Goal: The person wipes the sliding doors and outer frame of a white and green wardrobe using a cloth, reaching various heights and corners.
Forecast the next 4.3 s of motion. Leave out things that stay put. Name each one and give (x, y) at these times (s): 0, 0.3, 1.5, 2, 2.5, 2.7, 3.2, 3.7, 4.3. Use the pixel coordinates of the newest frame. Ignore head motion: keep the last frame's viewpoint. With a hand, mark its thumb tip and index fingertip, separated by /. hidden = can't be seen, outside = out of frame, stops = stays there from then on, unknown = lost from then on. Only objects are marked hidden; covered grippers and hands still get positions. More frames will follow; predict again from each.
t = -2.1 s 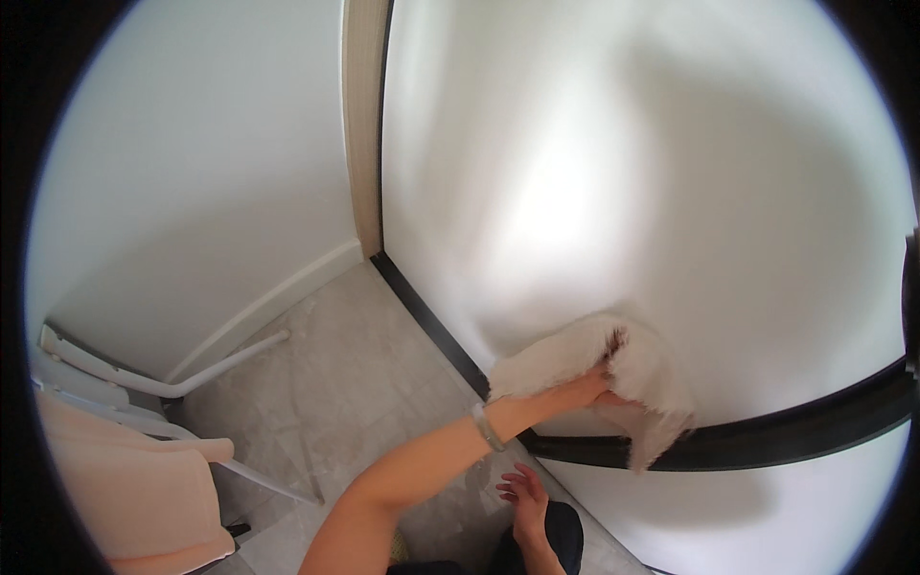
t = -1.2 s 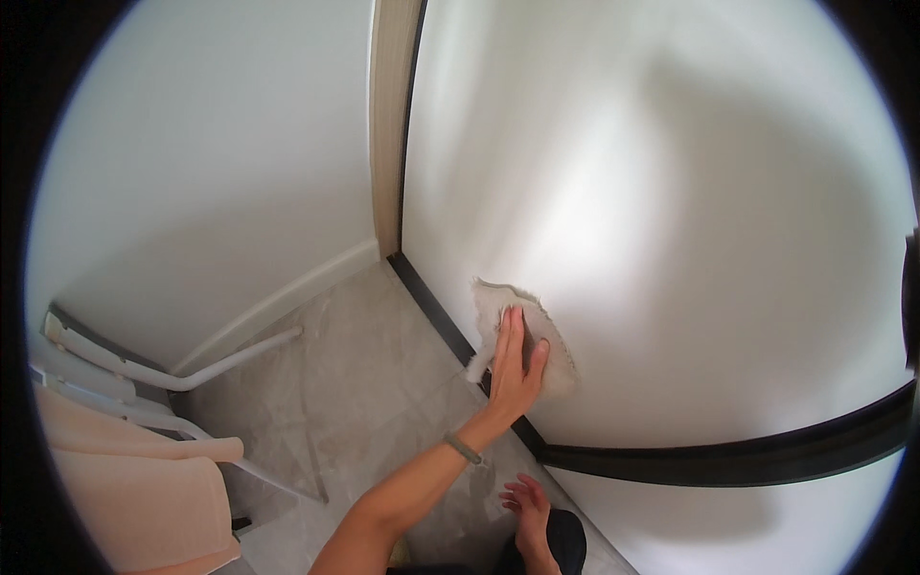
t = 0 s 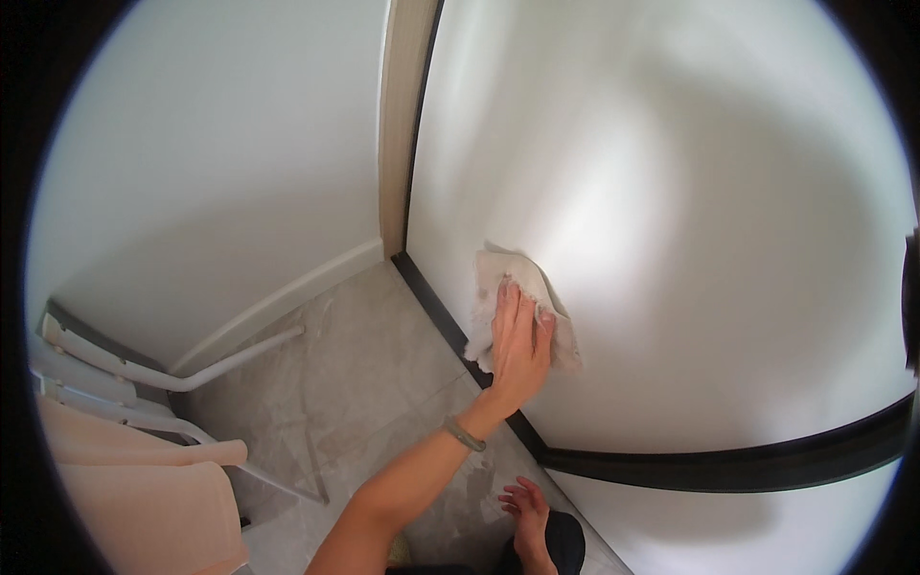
beige frayed cloth: (517, 299) (533, 301) (432, 248) (456, 350) (547, 461) (615, 441) (659, 432) (581, 292) hidden
left hand: (544, 322)/(528, 300) (535, 308)/(522, 282) (445, 221)/(432, 208) (477, 340)/(457, 323) (561, 501)/(554, 498) (619, 473)/(620, 458) (642, 452)/(656, 431) (586, 308)/(568, 278) unknown
right hand: (518, 496)/(518, 480) (517, 493)/(517, 479) (506, 484)/(504, 475) (519, 501)/(519, 490) (514, 518)/(512, 509) (523, 525)/(521, 514) (535, 542)/(539, 534) (529, 541)/(534, 535) (622, 528)/(680, 507)

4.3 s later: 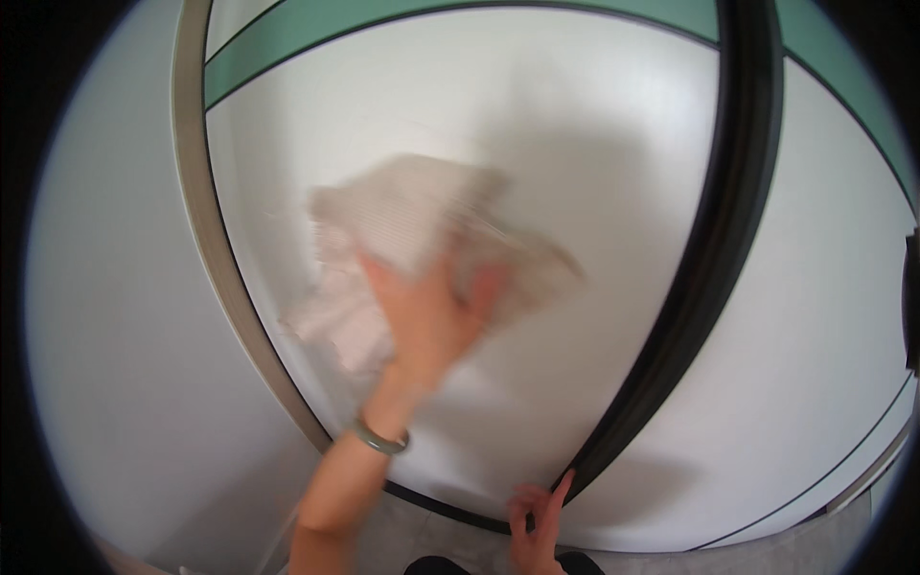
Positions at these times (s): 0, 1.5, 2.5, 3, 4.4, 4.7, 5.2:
beige frayed cloth: (420, 247) (221, 123) (218, 187) (528, 97) (645, 39) outside (217, 60)
left hand: (494, 272)/(455, 219) (243, 62)/(215, 83) (256, 142)/(231, 129) (668, 157)/(693, 86) (566, 69)/(531, 18) outside (226, 31)/(210, 53)
right hand: (513, 511)/(542, 477) (539, 494)/(559, 447) (524, 508)/(548, 460) (541, 522)/(557, 469) outside outside (779, 544)/(751, 550)

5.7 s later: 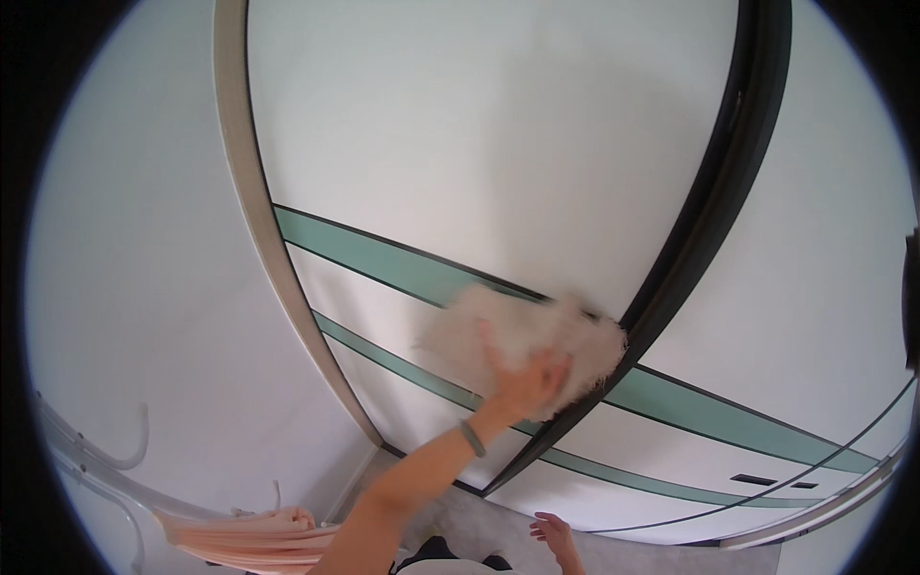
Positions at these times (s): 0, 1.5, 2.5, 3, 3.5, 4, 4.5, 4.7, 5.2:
beige frayed cloth: (525, 348) (482, 276) (562, 60) (310, 39) (478, 5) (434, 138) (444, 142) (445, 133) (441, 132)
left hand: (550, 353)/(536, 322) (542, 286)/(518, 229) (611, 90)/(604, 19) (374, 12)/outside outside (484, 149)/(487, 99) (490, 151)/(492, 104) (491, 142)/(490, 98) (488, 142)/(488, 96)
right hand: (540, 522)/(536, 515) (579, 538)/(578, 527) (558, 519)/(555, 508) (553, 513)/(550, 501) (536, 495)/(534, 485) (565, 350)/(558, 302) outside outside outside

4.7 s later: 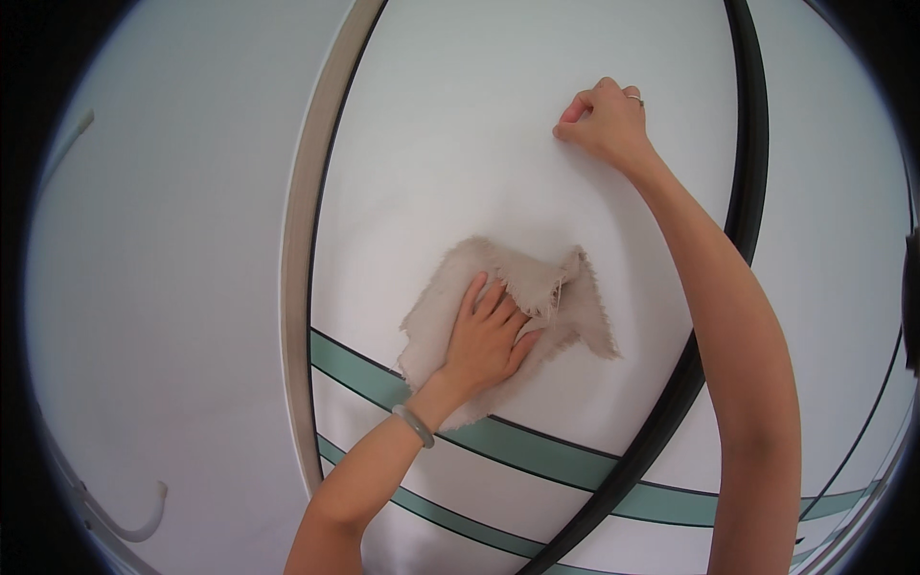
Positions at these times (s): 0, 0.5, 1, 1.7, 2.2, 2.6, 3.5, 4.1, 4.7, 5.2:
beige frayed cloth: (499, 319) (497, 318) (498, 320) (497, 321) (497, 321) (498, 320) (457, 260) (577, 125) (484, 81) (392, 66)
right hand: (570, 132)/(576, 130) (562, 130)/(574, 127) (562, 133)/(574, 128) (563, 133)/(574, 129) (562, 133)/(573, 128) (560, 133)/(572, 129) (701, 202)/(708, 193) (817, 504)/(817, 509) (787, 511)/(791, 512) outside

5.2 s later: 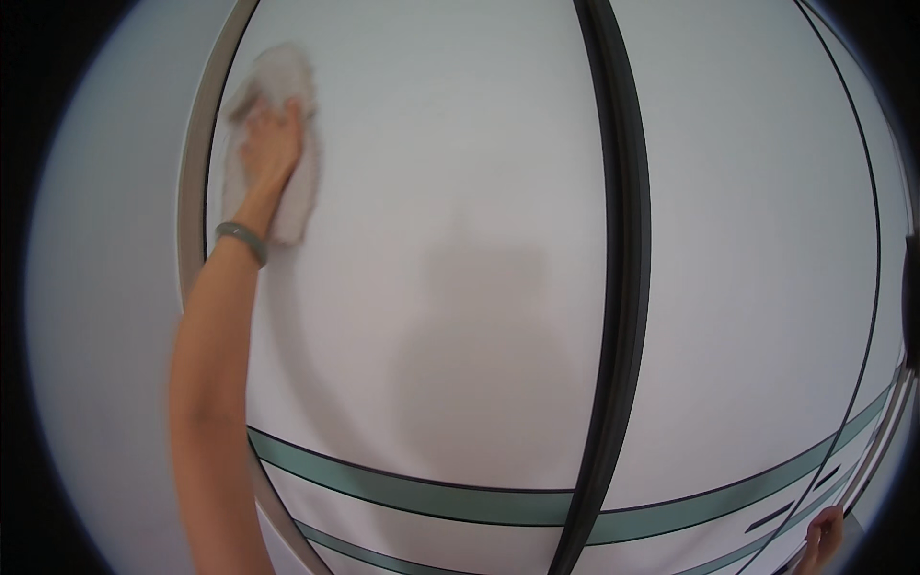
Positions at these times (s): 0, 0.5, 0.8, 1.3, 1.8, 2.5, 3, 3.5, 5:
beige frayed cloth: (273, 141) (502, 291) (446, 139) (462, 215) (447, 253) (386, 161) (403, 231) (433, 256) (448, 316)
left hand: (300, 103)/(265, 101) (515, 291)/(522, 233) (475, 142)/(468, 91) (478, 192)/(477, 150) (463, 226)/(461, 180) (415, 140)/(409, 104) (412, 195)/(409, 155) (448, 222)/(437, 203) (454, 330)/(441, 276)
right hand: (816, 521)/(816, 522) (777, 518)/(780, 515) (773, 506)/(774, 508) (765, 503)/(766, 504) (745, 508)/(746, 509) (734, 521)/(735, 520) (732, 523)/(734, 523) (725, 526)/(726, 527) (421, 330)/(445, 282)

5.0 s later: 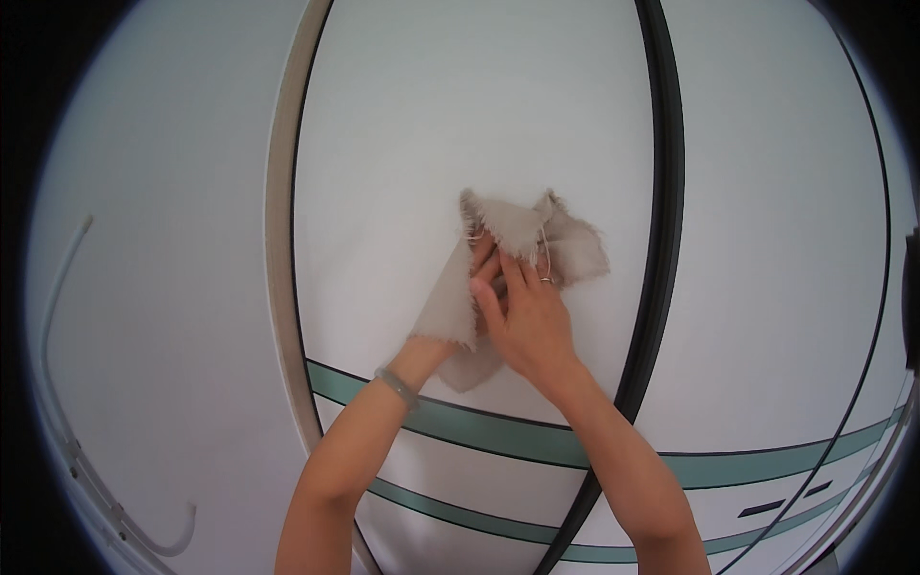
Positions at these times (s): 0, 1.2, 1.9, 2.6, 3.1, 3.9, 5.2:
beige frayed cloth: (506, 273) (601, 138) (552, 168) (556, 241) (580, 244) (576, 144) (549, 223)
left hand: (509, 286)/(502, 238) (598, 190)/(583, 126) (556, 238)/(534, 174) (544, 315)/(525, 256) (575, 317)/(551, 258) (581, 272)/(559, 215) (570, 323)/(538, 268)
right hand: (485, 282)/(507, 244) (594, 102)/(599, 69) (551, 134)/(548, 98) (547, 227)/(551, 193) (566, 213)/(570, 180) (549, 107)/(545, 83) (533, 204)/(535, 165)

